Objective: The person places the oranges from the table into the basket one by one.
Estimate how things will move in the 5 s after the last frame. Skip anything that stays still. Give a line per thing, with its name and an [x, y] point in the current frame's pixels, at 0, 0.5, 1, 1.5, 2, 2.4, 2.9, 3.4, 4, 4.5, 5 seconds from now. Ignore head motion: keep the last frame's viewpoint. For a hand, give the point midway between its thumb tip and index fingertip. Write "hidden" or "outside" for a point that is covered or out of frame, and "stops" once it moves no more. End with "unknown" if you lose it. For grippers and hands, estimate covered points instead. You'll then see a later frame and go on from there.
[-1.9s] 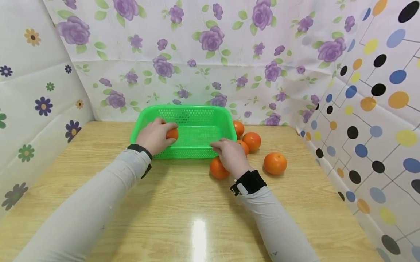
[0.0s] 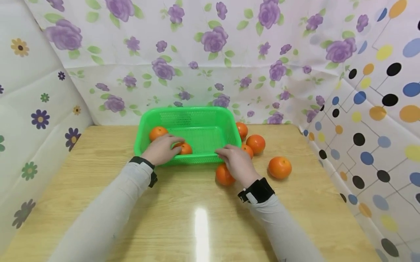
orange: [280, 167] [280, 167] [280, 167] [280, 167] [280, 167] [277, 167] [277, 168] [278, 167] [275, 167] [268, 160] [258, 154]
left hand: [182, 144] [175, 145] [169, 156] [167, 158] [165, 159] stops
right hand: [214, 153] [214, 154] [215, 156] [230, 154] [247, 163] [265, 161] [268, 164] [270, 162] [267, 162] [261, 158] [251, 152]

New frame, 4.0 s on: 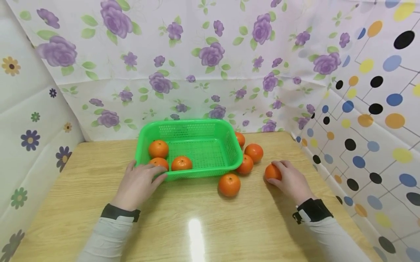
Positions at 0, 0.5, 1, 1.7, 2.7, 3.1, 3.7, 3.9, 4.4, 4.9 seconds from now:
orange: [274, 173] [268, 167] [258, 162] [230, 152] [207, 156] [204, 157] [202, 160] stops
right hand: [266, 170] [261, 166] [251, 161] [224, 153] [200, 154] [198, 155] [196, 157] stops

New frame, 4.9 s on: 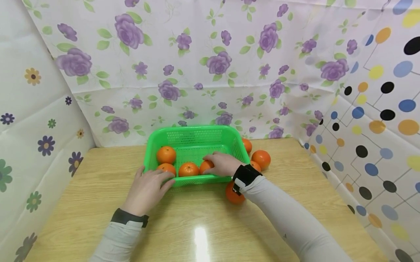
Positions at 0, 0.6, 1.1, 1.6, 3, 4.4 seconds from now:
right hand: [201, 165] [201, 164] [208, 160] [220, 157] [253, 155] [255, 155]

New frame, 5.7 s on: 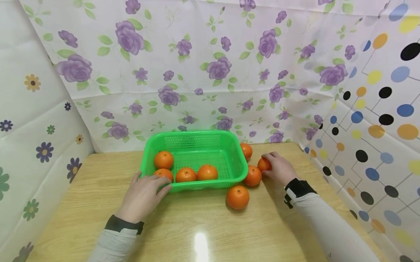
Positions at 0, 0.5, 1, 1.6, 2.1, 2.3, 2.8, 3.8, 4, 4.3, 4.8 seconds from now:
orange: [265, 165] [267, 164] [269, 160] [263, 154] [246, 155] [239, 158] [230, 161] [227, 168] stops
right hand: [259, 163] [261, 162] [262, 158] [256, 154] [239, 154] [232, 157] [224, 161] [220, 168] stops

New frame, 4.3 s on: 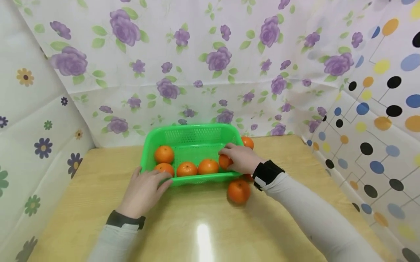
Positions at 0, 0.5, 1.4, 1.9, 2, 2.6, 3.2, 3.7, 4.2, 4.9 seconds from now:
right hand: [220, 161] [220, 161] [219, 162] [219, 163] [219, 163] [219, 164] [218, 163] [218, 162] [223, 155] [238, 159]

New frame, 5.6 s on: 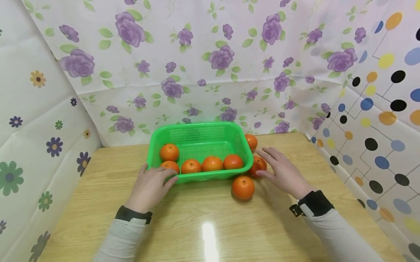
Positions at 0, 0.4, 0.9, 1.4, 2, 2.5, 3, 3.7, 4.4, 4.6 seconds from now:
orange: [257, 167] [257, 167] [257, 167] [257, 167] [259, 167] [259, 167] [258, 167] [263, 168] [269, 163] [270, 163]

